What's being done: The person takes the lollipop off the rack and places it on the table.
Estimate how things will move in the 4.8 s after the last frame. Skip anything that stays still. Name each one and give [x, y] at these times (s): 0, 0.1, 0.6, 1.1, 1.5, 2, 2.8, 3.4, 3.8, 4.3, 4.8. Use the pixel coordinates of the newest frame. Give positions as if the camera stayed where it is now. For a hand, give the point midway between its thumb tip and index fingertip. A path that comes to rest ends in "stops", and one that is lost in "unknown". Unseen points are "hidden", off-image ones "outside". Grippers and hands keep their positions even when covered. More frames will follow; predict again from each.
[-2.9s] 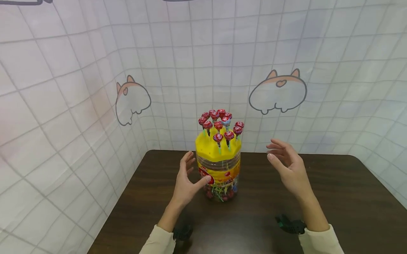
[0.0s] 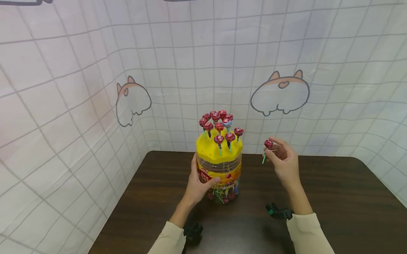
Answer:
red lollipop with green stick: [268, 146] [269, 147] [273, 155] [268, 164] [265, 171] [265, 173] [262, 173] stops
right hand: [264, 143] [265, 145] [267, 152] [264, 161] [262, 169] [261, 171] [258, 171] [257, 171] [258, 169] [254, 147] [243, 131]

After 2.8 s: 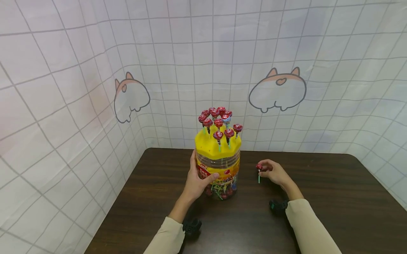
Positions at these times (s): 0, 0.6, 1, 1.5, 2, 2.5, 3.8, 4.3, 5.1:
red lollipop with yellow stick: [237, 130] [237, 130] [237, 130] [237, 130] [237, 130] [237, 130] [269, 128] [272, 144] [270, 162]
right hand: [255, 167] [255, 167] [256, 165] [252, 144] [242, 128] [235, 127] [263, 127] [267, 142] [265, 160]

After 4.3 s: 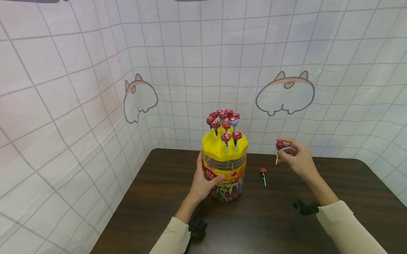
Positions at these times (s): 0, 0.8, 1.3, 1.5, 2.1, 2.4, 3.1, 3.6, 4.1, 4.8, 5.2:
red lollipop with yellow stick: [279, 147] [277, 165] [272, 170] [272, 171] stops
right hand: [273, 145] [271, 163] [267, 168] [266, 168] [266, 169] [266, 170] [269, 159] [260, 137] [242, 137] [235, 135] [234, 136]

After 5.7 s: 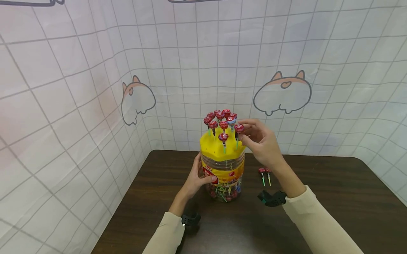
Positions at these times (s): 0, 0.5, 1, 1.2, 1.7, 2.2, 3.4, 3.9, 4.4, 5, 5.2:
red lollipop with green stick: [238, 131] [258, 138] [278, 141] [283, 141] [289, 145] [288, 152] [284, 172] [278, 170] [276, 170] stops
right hand: [237, 130] [256, 137] [274, 140] [279, 140] [284, 144] [283, 150] [279, 170] [274, 167] stops

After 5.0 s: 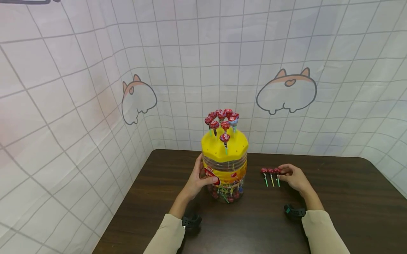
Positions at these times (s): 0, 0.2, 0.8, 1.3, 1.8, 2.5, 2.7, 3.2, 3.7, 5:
red lollipop with green stick: [225, 140] [225, 140] [225, 140] [225, 140] [225, 140] [238, 130] [254, 130] [277, 149] [284, 164] [284, 175]
right hand: [275, 171] [276, 170] [284, 153] [259, 149] [231, 143] [236, 131] [251, 131] [273, 147] [280, 161] [280, 172]

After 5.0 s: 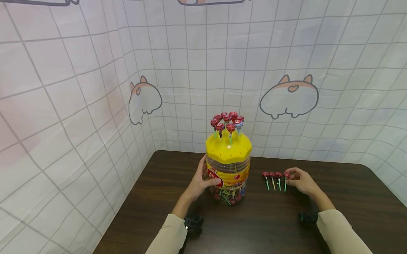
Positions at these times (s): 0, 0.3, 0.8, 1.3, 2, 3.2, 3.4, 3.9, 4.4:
blue lollipop with yellow stick: [238, 125] [238, 125] [238, 125] [238, 125] [238, 125] [262, 122] [267, 128] [272, 149] [275, 162]
right hand: [282, 175] [282, 177] [282, 171] [271, 146] [243, 130] [258, 124] [264, 129] [267, 149] [270, 162]

